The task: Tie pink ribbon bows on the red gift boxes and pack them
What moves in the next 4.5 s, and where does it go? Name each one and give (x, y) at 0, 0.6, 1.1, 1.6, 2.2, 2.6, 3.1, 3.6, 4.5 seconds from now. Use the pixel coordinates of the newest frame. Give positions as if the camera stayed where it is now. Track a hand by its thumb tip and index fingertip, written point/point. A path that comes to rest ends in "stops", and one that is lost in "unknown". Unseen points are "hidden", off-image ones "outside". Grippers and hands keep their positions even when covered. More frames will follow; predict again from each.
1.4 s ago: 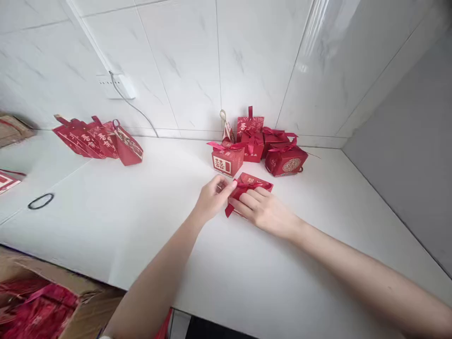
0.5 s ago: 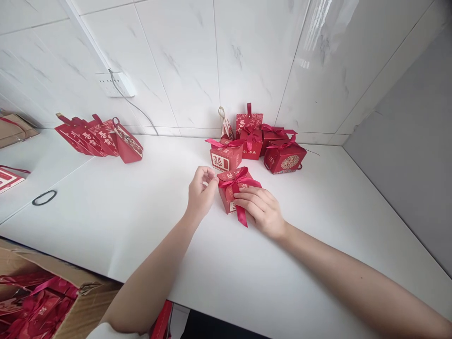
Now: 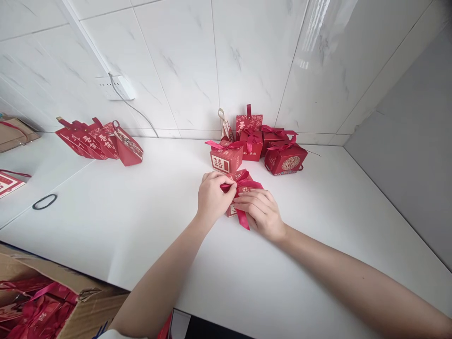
left hand: (233, 184)/(235, 186) (233, 188)/(235, 188) (219, 189)/(217, 192) (221, 186)/(216, 187) (227, 185)/(223, 184) (222, 184)/(212, 193) (222, 185)/(212, 195) (223, 184)/(214, 196) (221, 185)/(213, 198)
right hand: (245, 206)/(234, 208) (253, 219)/(241, 214) (244, 185)/(240, 177) (250, 181)/(250, 186) (249, 180)/(251, 185) (252, 181)/(250, 187) (253, 180)/(248, 182) (255, 180)/(246, 176) (252, 174)/(248, 177)

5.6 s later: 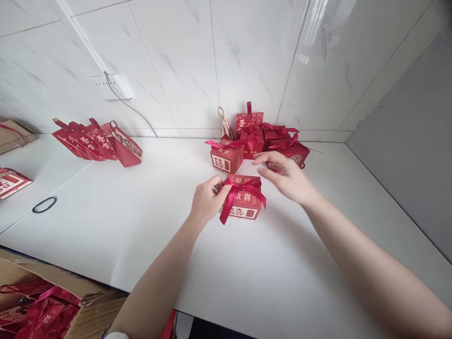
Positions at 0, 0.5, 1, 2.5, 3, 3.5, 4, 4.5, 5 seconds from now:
red gift box with pink ribbon bow: (243, 197) (242, 199) (242, 199) (240, 198) (238, 183) (238, 198) (233, 202) (236, 201) (233, 204)
left hand: (228, 185)/(219, 195) (224, 185)/(230, 180) (225, 186)/(217, 192) (225, 187)/(212, 197) (216, 184)/(211, 197) (218, 191)/(211, 203) (229, 193)/(232, 190) (228, 192)/(229, 194) (214, 180)/(215, 187)
right hand: (261, 168)/(255, 164) (240, 186)/(240, 188) (240, 187)/(238, 188) (255, 181)/(250, 175) (257, 175)/(260, 181) (251, 179)/(258, 194) (240, 213)/(256, 234) (226, 228)/(225, 242) (240, 195)/(234, 193)

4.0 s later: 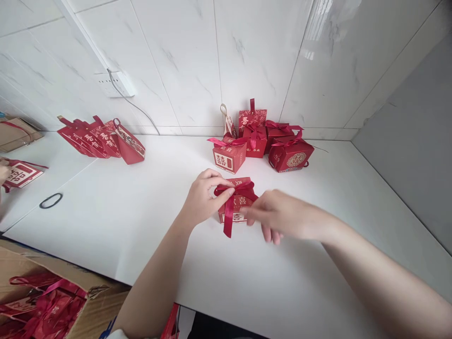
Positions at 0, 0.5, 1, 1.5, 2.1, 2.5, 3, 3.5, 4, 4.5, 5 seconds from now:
left hand: (232, 190)/(234, 187) (231, 190)/(232, 192) (217, 177)/(218, 184) (227, 183)/(231, 187) (230, 184)/(237, 185) (236, 190)/(233, 203) (230, 186)/(231, 199) (232, 189)/(233, 199) (232, 189)/(230, 198) (223, 181)/(222, 192) (224, 185)/(225, 194)
right hand: (243, 210)/(259, 231) (229, 225)/(227, 239) (243, 192)/(237, 191) (230, 188)/(230, 192) (234, 195)/(233, 196) (236, 196)/(232, 196) (238, 183)/(232, 193) (236, 196)/(233, 198) (235, 196)/(234, 197) (233, 195)/(231, 195) (231, 196)/(229, 196)

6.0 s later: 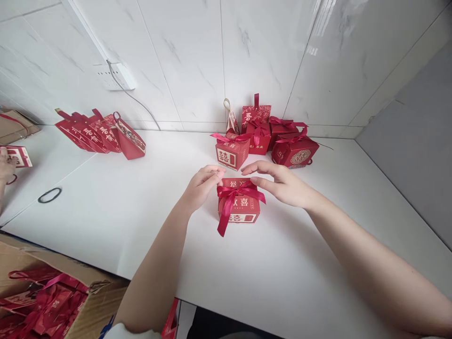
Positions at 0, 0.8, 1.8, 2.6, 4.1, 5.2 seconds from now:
red gift box with pink ribbon bow: (239, 201) (234, 196) (232, 192) (232, 184) (227, 175) (232, 183)
left hand: (223, 172)/(225, 186) (228, 182)/(217, 191) (220, 170)/(229, 186) (228, 180)/(225, 185) (228, 174)/(215, 161) (235, 183)/(236, 177)
right hand: (253, 179)/(245, 177) (256, 180)/(264, 190) (241, 210)/(238, 160) (249, 197)/(234, 161) (243, 181)/(250, 160) (250, 177)/(249, 172)

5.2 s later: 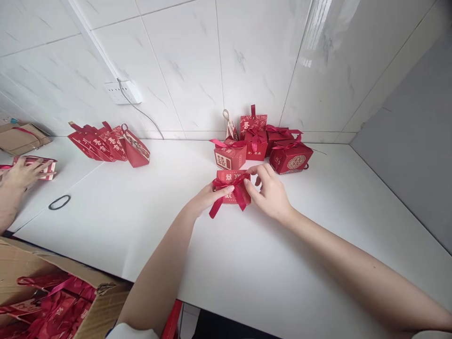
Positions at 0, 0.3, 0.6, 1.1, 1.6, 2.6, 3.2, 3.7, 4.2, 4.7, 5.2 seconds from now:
red gift box with pink ribbon bow: (232, 187) (233, 189) (237, 192) (236, 188) (239, 185) (238, 185) (233, 179) (236, 173) (225, 176) (215, 186) (236, 187)
left hand: (234, 187)/(236, 182) (237, 188)/(238, 184) (237, 189)/(237, 185) (221, 180)/(230, 176) (234, 197)/(232, 174) (221, 179)/(232, 180) (226, 181)/(231, 173) (216, 176)/(244, 181) (212, 174)/(225, 174) (205, 175)/(219, 177) (217, 182)/(223, 168)
right hand: (247, 182)/(247, 178) (250, 180)/(249, 180) (258, 180)/(253, 189) (248, 212)/(257, 159) (257, 185)/(253, 164) (250, 182)/(239, 176) (247, 187)/(251, 167) (239, 195)/(251, 167) (243, 198)/(235, 184) (237, 213)/(231, 197) (254, 183)/(253, 166)

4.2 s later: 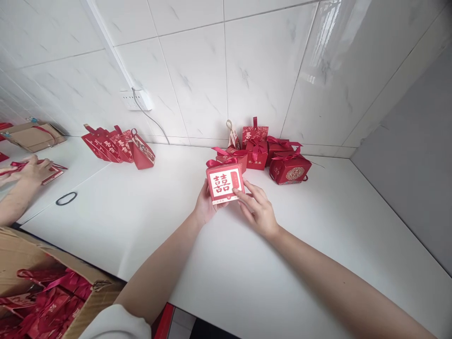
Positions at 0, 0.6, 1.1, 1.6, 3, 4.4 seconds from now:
red gift box with pink ribbon bow: (225, 183) (215, 191) (235, 193) (243, 198) (239, 212) (235, 183)
left hand: (213, 180)/(226, 180) (206, 180)/(220, 183) (217, 188)/(224, 175) (207, 175)/(225, 180) (226, 202)/(231, 198) (232, 194)/(227, 180)
right hand: (241, 204)/(234, 191) (234, 219)/(230, 203) (253, 191)/(253, 175) (257, 189)/(251, 172) (255, 198)/(256, 200) (247, 188)/(252, 163)

